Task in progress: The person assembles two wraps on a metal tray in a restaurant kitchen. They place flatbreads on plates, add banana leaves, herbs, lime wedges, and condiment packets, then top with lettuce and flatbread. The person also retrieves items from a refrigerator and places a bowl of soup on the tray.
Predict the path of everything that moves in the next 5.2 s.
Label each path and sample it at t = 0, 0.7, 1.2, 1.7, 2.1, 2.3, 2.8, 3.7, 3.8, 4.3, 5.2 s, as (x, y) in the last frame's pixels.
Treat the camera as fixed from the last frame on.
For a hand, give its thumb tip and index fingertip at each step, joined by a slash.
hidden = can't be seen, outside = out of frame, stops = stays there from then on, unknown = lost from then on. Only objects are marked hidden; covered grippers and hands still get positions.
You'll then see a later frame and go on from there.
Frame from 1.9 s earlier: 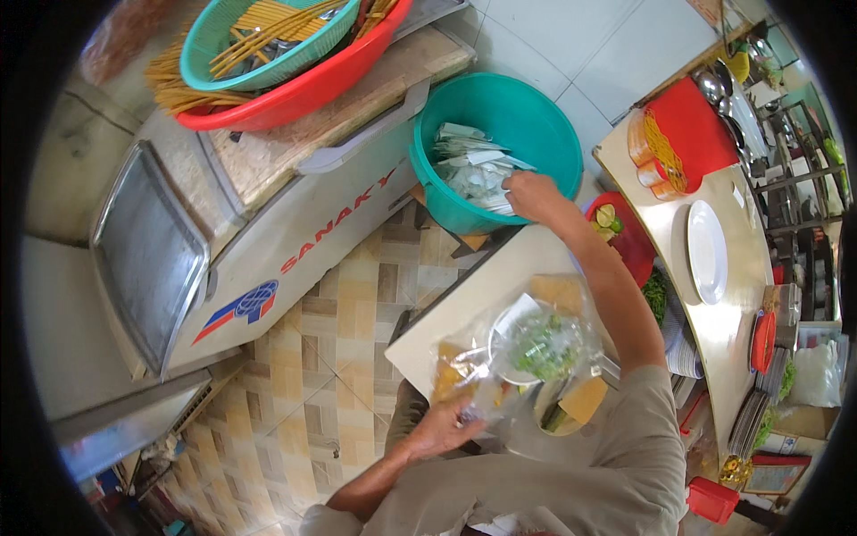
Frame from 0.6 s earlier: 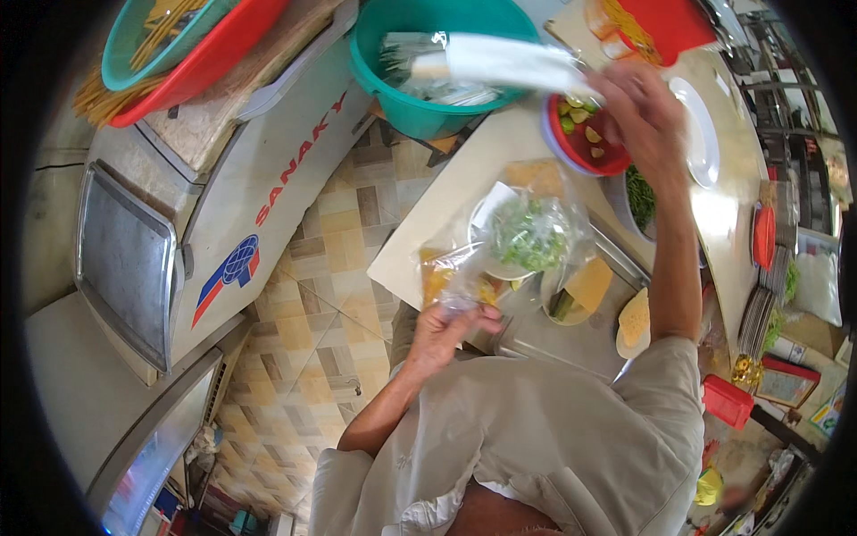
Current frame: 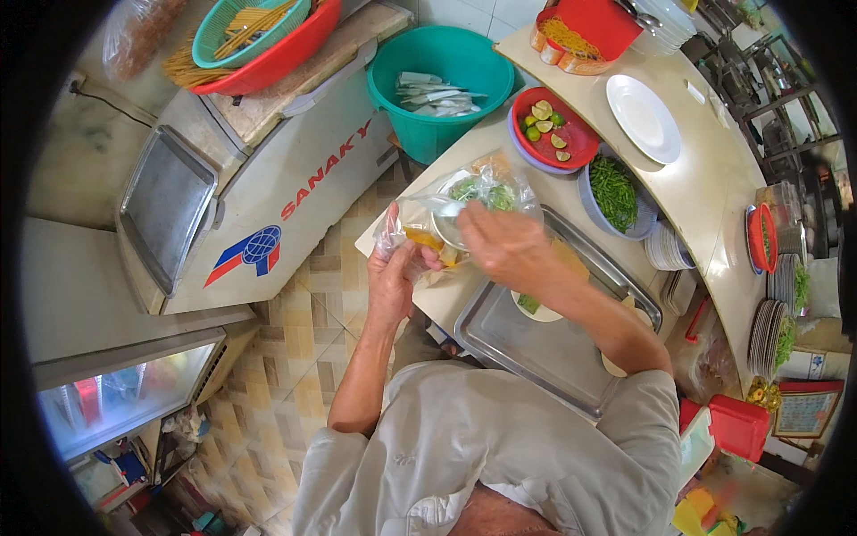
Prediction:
clear plastic bag of takeaway food: (469, 204) (470, 209) (475, 211) (498, 207) (404, 226) (280, 211) (151, 192) (183, 164) (153, 193) stops
cream plate with a rice cracker: (629, 335) (629, 335) (629, 335) (629, 335) (629, 335) (629, 335) (629, 335) (619, 337) (617, 336) outside outside
large steel serving tray: (552, 322) (552, 322) (552, 322) (552, 322) (552, 322) (552, 322) (552, 322) (552, 322) (552, 322) (587, 328) (527, 418)
left hand: (409, 243)/(396, 208) (403, 250)/(397, 218) (417, 248)/(408, 214) (460, 197)/(461, 183) (322, 167)/(337, 174) (184, 154)/(203, 152) (127, 169)/(121, 158) (205, 190)/(185, 178) (225, 215)/(201, 203) (238, 290)/(217, 284) (319, 461)/(307, 460)
right hand: (480, 238)/(474, 218) (403, 247)/(408, 242) (498, 206)/(511, 189) (441, 242)/(449, 224) (498, 338)/(501, 313) (521, 327)/(523, 307) (451, 309)/(465, 304) (640, 331)/(647, 334) (641, 327)/(646, 332) (654, 339)/(651, 336) (497, 375)/(502, 359)

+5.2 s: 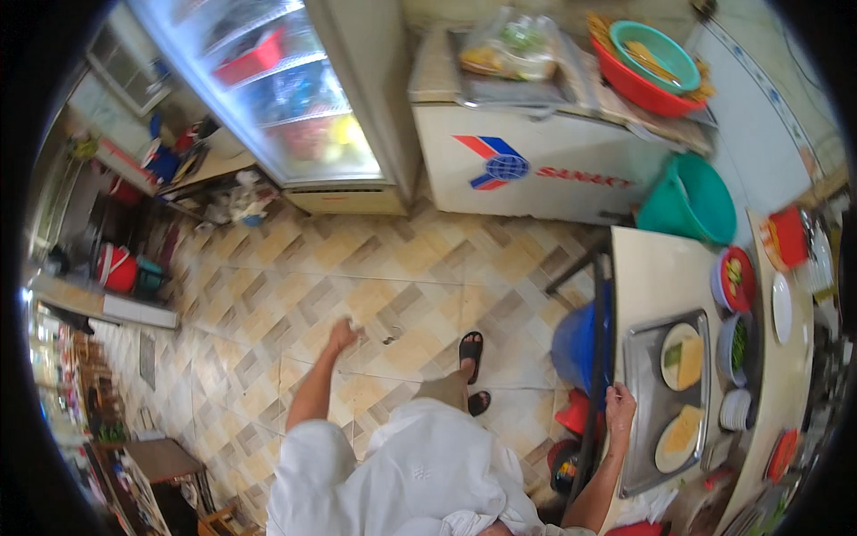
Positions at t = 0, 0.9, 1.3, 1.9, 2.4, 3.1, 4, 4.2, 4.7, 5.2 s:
glass refrigerator door: (274, 87) (274, 87) (274, 87) (271, 73) (242, 71) (232, 112) (271, 98) (269, 122) (211, 48) (210, 53)
left hand: (363, 330)/(348, 319) (272, 369)/(270, 368) (256, 356)/(257, 361) (197, 270)/(198, 271) (214, 264)/(217, 263) (218, 166)/(230, 152) (219, 102)/(227, 88) (224, 116)/(233, 103) (239, 146)/(252, 139) (240, 151)/(255, 140)
right hand: (612, 388)/(618, 383) (286, 234)/(290, 226) (222, 153)/(224, 145) (214, 115)/(217, 109) (194, 143)/(197, 138) (136, 214)/(155, 199) (144, 244)/(173, 247) (158, 248)/(192, 256) (162, 221)/(157, 221) (159, 223)/(154, 224)

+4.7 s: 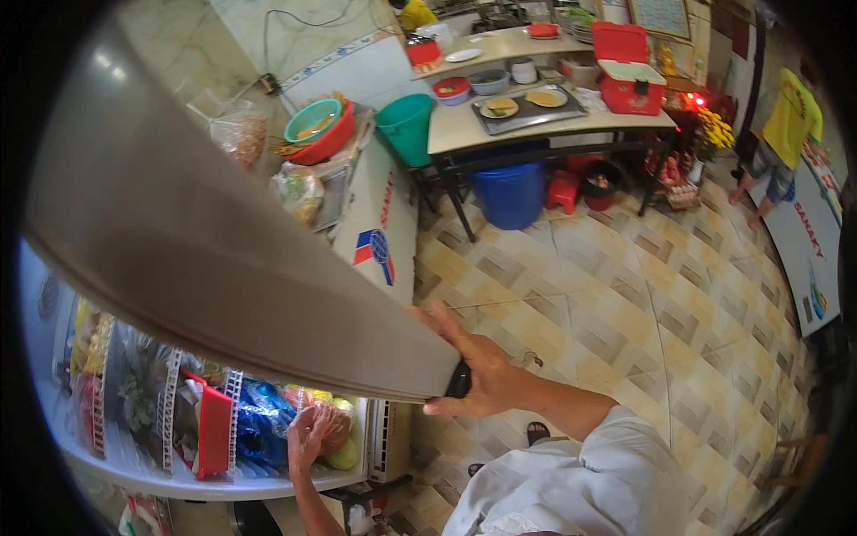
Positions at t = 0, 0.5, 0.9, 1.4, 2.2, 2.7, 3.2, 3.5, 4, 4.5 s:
glass refrigerator door: (228, 255) (234, 257) (366, 203) (359, 209) (366, 202) (385, 231) (363, 216) (345, 220) (324, 238) (290, 241)
left hand: (325, 421)/(319, 412) (331, 418)/(322, 406) (340, 402)/(311, 385) (364, 417)/(335, 399) (352, 407)/(324, 389) (416, 430)/(392, 416) (434, 437)/(410, 424) (428, 445)/(402, 432) (406, 467)/(382, 452) (392, 480)/(370, 464)
right hand: (428, 411)/(438, 299) (432, 408)/(445, 286) (453, 394)/(462, 319) (463, 377)/(465, 286) (471, 368)/(487, 287) (468, 360)/(485, 272) (466, 353)/(485, 266) (454, 381)/(478, 288) (401, 477)/(428, 387) (362, 514)/(365, 461)

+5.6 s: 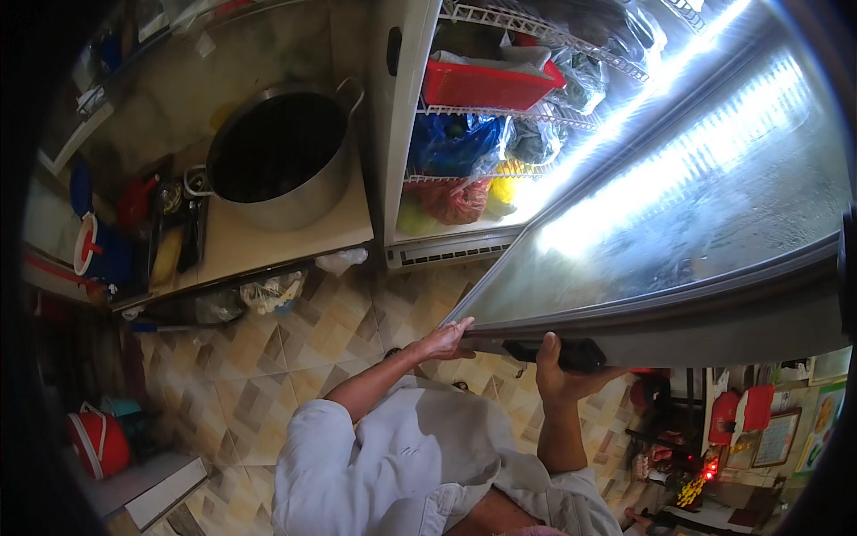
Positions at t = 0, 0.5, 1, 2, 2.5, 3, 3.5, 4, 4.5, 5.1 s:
glass refrigerator door: (676, 214) (695, 218) (684, 192) (552, 83) (612, 125) (637, 197) stops
left hand: (470, 357)/(469, 318) (467, 354)/(467, 326) (461, 343)/(460, 316) (394, 213)/(384, 206) (362, 151)/(337, 143) (426, 219)/(413, 222) (642, 299)/(637, 291) (658, 294)/(650, 289) (697, 303)/(694, 295) (695, 298)/(693, 289)
right hand: (544, 339)/(636, 335) (530, 342)/(622, 335) (483, 311)/(528, 282) (479, 459)/(487, 462) (539, 435)/(544, 435) (604, 393)/(605, 393) (628, 387)/(625, 392) (688, 361)/(687, 364) (704, 362)/(706, 364) (694, 411)/(698, 408)

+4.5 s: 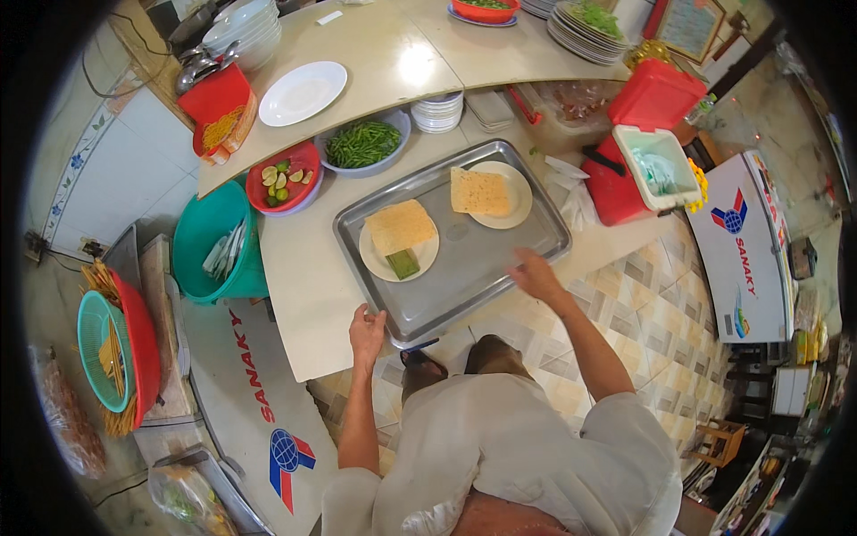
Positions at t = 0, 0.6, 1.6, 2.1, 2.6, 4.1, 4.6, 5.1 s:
small white bowl: hidden hidden (439, 108) (415, 129) (364, 210) (361, 181) (333, 202) (318, 223)
handful of green chilies: hidden hidden hidden hidden hidden (359, 172) (331, 199) (321, 221)
left hand: (383, 313)/(365, 304) (371, 312)/(353, 306) (375, 282)/(355, 280) (392, 215)/(395, 215) (349, 226)/(353, 223) (348, 193)/(356, 187) (323, 215)/(329, 209) (309, 238)/(316, 233)
right hand: (513, 271)/(518, 253) (585, 206)/(580, 192) (461, 118)/(461, 109) (454, 155)/(444, 146) (377, 163)/(364, 153) (372, 165)/(372, 164) (378, 140)/(376, 134) (296, 182)/(292, 175)

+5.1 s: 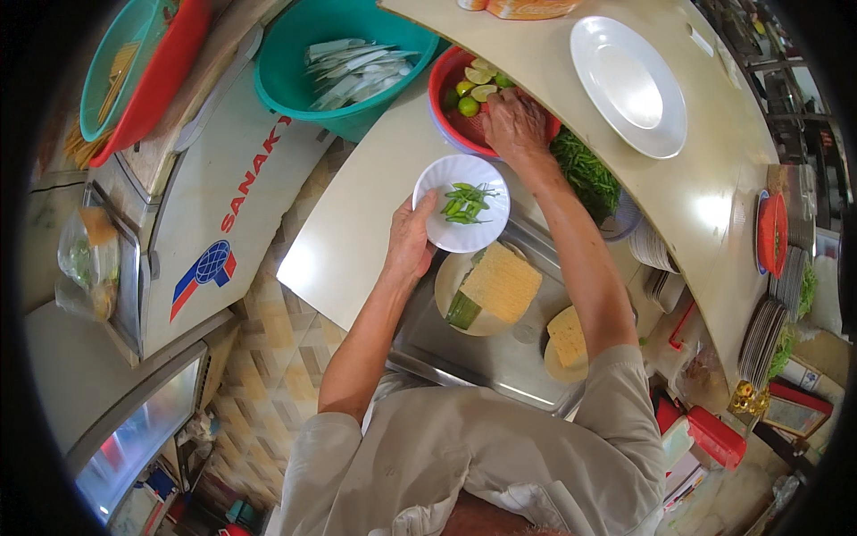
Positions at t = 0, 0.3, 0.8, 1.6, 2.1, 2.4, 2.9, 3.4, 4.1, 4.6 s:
cream plate with cracker and banana leaf parcel: (485, 288) (485, 288) (485, 288) (485, 288) (485, 254) (478, 245) (494, 265) stops
small white bowl: (461, 204) (444, 200) (452, 207) (508, 298) (458, 355) (448, 346) stops
handful of green chilies: (466, 204) (450, 200) (457, 216) (516, 302) (463, 356) (455, 351) stops
lime half: hidden hidden (440, 196) (502, 286) (451, 348) (445, 338) stops
white and green wet wipe packet: hidden hidden hidden hidden hidden hidden hidden hidden (644, 478) (625, 375)
small beige rectangular dish: (666, 289) (666, 289) (666, 289) (666, 289) (666, 289) (666, 289) (666, 289) (666, 289) (665, 282) (632, 372)
left hand: (433, 192)/(444, 186) (418, 191)/(429, 186) (421, 190)/(439, 186) (443, 267)/(446, 264) (438, 268)/(440, 269) (433, 260)/(433, 262) (516, 327)/(504, 304) (598, 339)/(588, 327) (652, 262)/(646, 264) (595, 374)/(594, 374)
right hand: (487, 111)/(491, 99) (476, 114)/(474, 106) (459, 183)/(463, 165) (544, 308)/(543, 295) (484, 356)/(486, 347) (480, 354)/(487, 339) (654, 425)/(665, 421) (669, 439)/(670, 436) (645, 484)/(654, 482) (633, 386)/(630, 379)

